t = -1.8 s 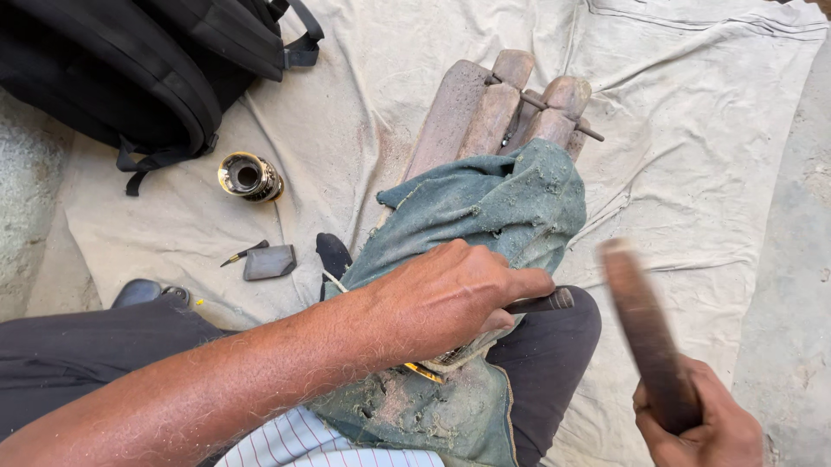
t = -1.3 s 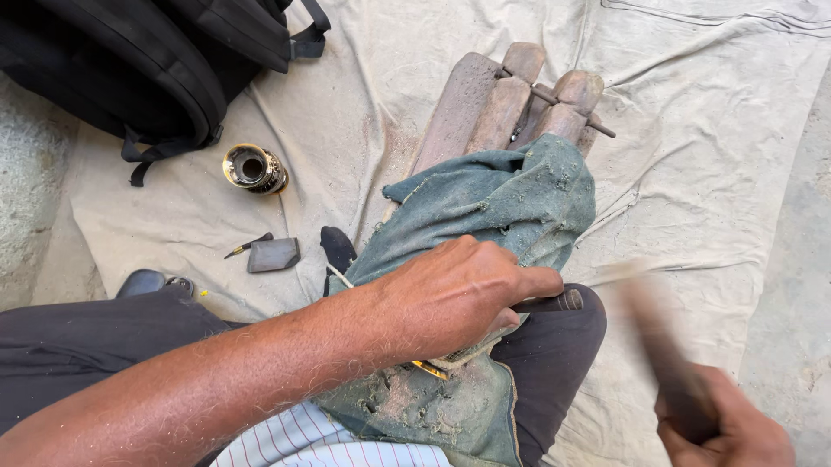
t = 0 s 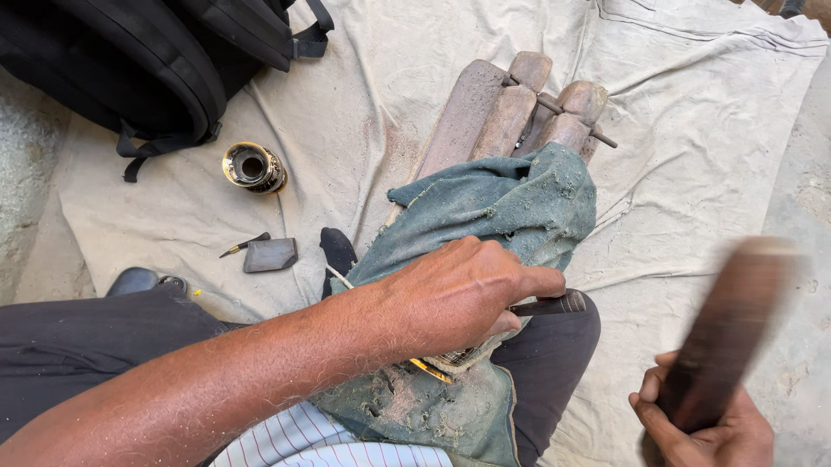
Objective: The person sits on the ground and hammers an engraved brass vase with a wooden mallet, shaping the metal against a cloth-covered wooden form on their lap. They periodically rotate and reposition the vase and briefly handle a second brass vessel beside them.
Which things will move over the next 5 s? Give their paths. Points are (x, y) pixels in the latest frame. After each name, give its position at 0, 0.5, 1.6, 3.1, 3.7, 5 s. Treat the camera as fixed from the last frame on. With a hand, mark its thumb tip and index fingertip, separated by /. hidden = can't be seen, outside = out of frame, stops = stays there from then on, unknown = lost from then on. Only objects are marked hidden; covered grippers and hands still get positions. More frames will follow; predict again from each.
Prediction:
wooden mallet stick: (725, 337) (645, 347) (720, 323) (659, 323) (658, 314) (703, 315)
dark metal chisel: (548, 306) (545, 303) (538, 296) (534, 290) stops
left hand: (512, 335)/(560, 289) (513, 335)/(555, 285) (509, 331)/(551, 279) (507, 323)/(546, 273) (502, 321)/(545, 274) (505, 320)/(539, 269)
right hand: (652, 395)/(671, 357) (657, 416)/(658, 385) (659, 378)/(684, 339) (664, 399)/(673, 358) (658, 394)/(662, 358) (662, 385)/(680, 356)

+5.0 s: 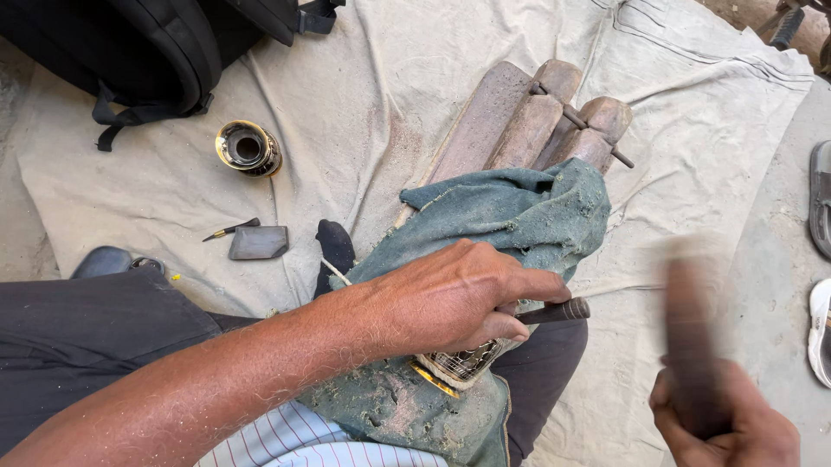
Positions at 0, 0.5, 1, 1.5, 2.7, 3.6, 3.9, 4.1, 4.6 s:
wooden mallet stick: (695, 340) (684, 341) (750, 326) (664, 343) (698, 344) (780, 337) (688, 345) (694, 346) (780, 401)
dark metal chisel: (552, 313) (549, 311) (548, 310) (547, 311) (545, 310) (543, 304) (543, 306) (541, 304) (536, 298)
left hand: (524, 345)/(563, 296) (520, 348)/(560, 298) (519, 348)/(557, 297) (518, 345)/(560, 297) (519, 345)/(567, 294) (518, 340)/(563, 290) (513, 339)/(562, 292) (513, 338)/(560, 290) (506, 334)/(548, 285)
right hand: (650, 404)/(669, 378) (673, 415)/(680, 389) (675, 378)/(700, 350) (666, 419)/(678, 377) (680, 411)/(696, 379) (704, 387)/(731, 366) (688, 410)/(705, 369) (692, 386)/(717, 370) (706, 377)/(745, 346)

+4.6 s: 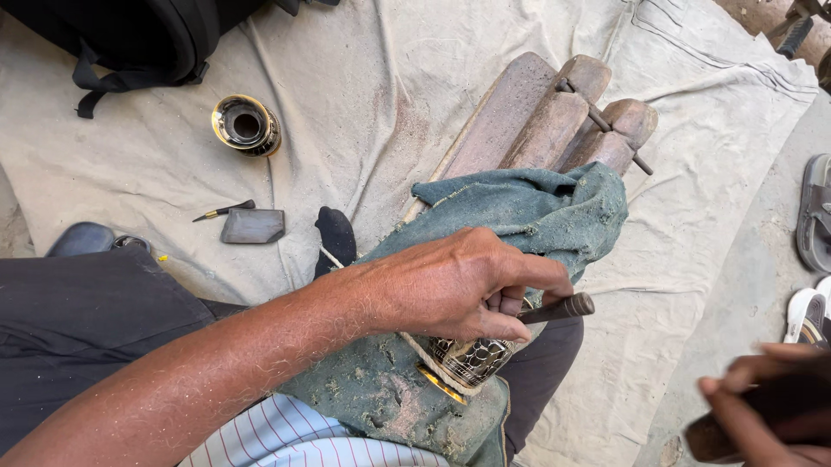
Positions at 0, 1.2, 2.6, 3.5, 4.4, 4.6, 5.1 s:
wooden mallet stick: (773, 415) (650, 384) (528, 373) (544, 390) (644, 419) (614, 413) (610, 415)
dark metal chisel: (554, 310) (583, 354) (320, 229) (487, 311) (535, 376) (540, 380) (542, 397)
left hand: (521, 345)/(568, 298) (544, 379)/(603, 345) (326, 252)/(347, 235) (490, 362)/(505, 317) (508, 405)/(553, 373) (508, 406)/(557, 370) (494, 408)/(554, 383)
right hand: (702, 388)/(742, 360) (589, 438)/(614, 421) (492, 384)/(500, 374) (500, 406)/(512, 402) (576, 450)/(608, 423) (581, 450)/(620, 423) (586, 453)/(612, 434)

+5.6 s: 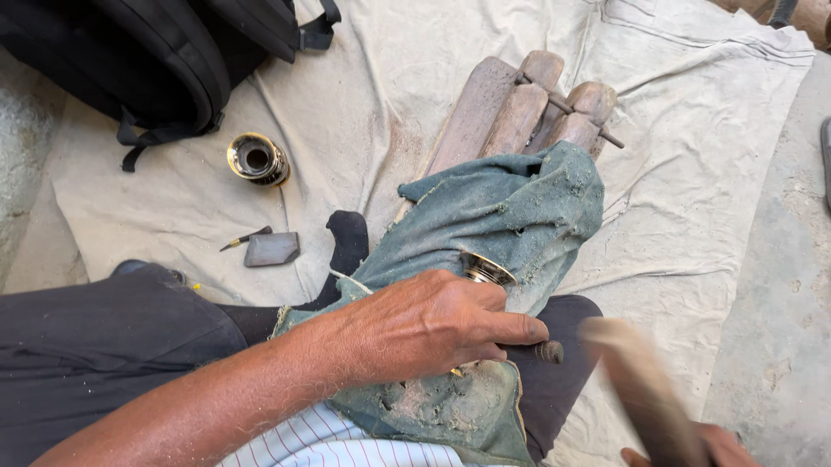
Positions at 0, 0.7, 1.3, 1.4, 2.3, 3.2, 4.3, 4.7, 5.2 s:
wooden mallet stick: (645, 394) (791, 421) (790, 366) (829, 427) (741, 356) (675, 372) (819, 369) outside outside
dark metal chisel: (532, 350) (535, 347) (507, 322) (505, 311) (511, 322) (509, 319) (508, 317) (509, 320) (493, 295)
left hand: (498, 371)/(542, 341) (499, 370)/(548, 335) (490, 350)/(522, 302) (490, 342)/(515, 292) (489, 353)/(517, 306) (489, 349)/(516, 298) (486, 346)/(513, 299) (486, 356)/(515, 306) (478, 331)/(495, 280)
right hand: (632, 439)/(657, 418) (644, 435)/(667, 413) (682, 411)/(712, 392) (695, 406)/(727, 387) (733, 430)/(730, 370) (723, 419)/(730, 367) (729, 413)/(750, 372) (733, 412)/(761, 375) (762, 400)/(815, 333)

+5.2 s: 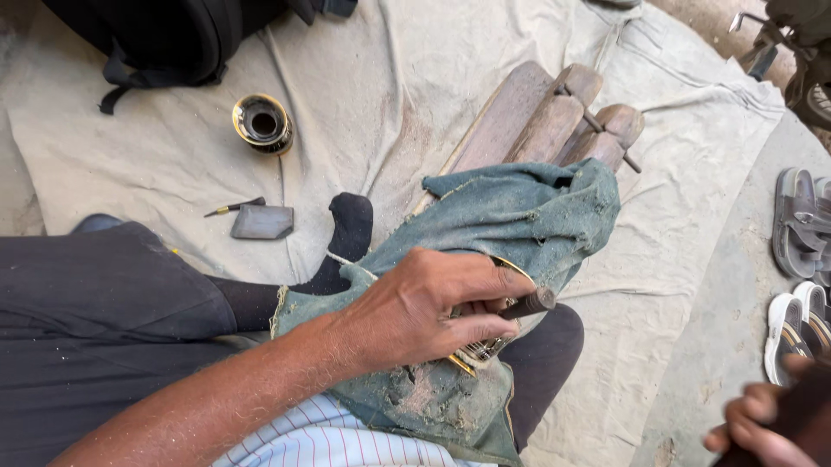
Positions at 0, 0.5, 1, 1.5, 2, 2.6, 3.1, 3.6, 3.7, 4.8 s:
wooden mallet stick: (795, 422) (727, 362) (703, 361) (771, 356) (708, 361) (787, 393) (683, 354) (786, 384) (791, 364) (697, 288)
dark metal chisel: (525, 306) (530, 319) (533, 324) (532, 321) (532, 319) (532, 315) (530, 317) (537, 303) (536, 302) (527, 283)
left hand: (506, 340)/(529, 292) (509, 345)/(539, 301) (510, 353)/(541, 307) (508, 349)/(539, 306) (511, 349)/(542, 303) (505, 348)/(533, 303) (506, 346)/(535, 300) (516, 337)/(546, 287) (518, 338)/(549, 284) (517, 317)/(530, 265)
right hand: (721, 418)/(773, 365) (703, 419)/(726, 369) (696, 420)/(708, 376) (709, 411)/(726, 372) (715, 411)/(731, 371) (713, 409)/(729, 367) (712, 409)/(727, 365) (718, 417)/(734, 370) (709, 424)/(722, 375) (740, 371)/(730, 312)

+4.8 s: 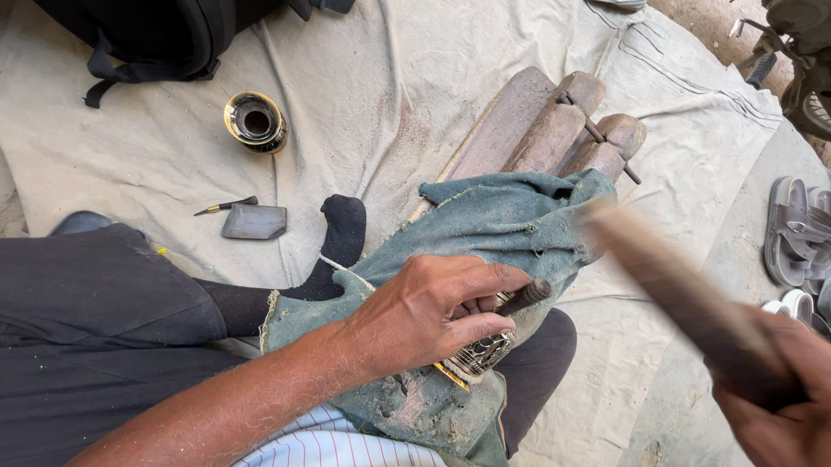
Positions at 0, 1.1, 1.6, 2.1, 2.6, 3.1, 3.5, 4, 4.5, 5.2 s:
wooden mallet stick: (688, 301) (800, 332) (763, 333) (799, 331) (800, 370) (673, 348) (738, 334) (723, 315) (699, 320) (734, 304)
dark metal chisel: (522, 298) (522, 299) (533, 298) (540, 303) (539, 302) (537, 303) (535, 296) stops
left hand: (510, 333)/(526, 281) (511, 331)/(536, 281) (518, 337)/(547, 286) (515, 339)/(547, 292) (514, 336)/(545, 293) (512, 336)/(550, 288) (514, 334)/(544, 284) (520, 329)/(552, 279) (513, 330)/(542, 283) (521, 329)/(554, 276)
right hand: (727, 385)/(720, 326) (730, 404)/(732, 366) (731, 405)/(742, 374) (718, 405)/(728, 357) (713, 402)/(728, 363) (711, 398)/(725, 363) (707, 395)/(723, 365) (711, 391)/(727, 367) (710, 381)/(718, 348) (707, 382)/(711, 364)

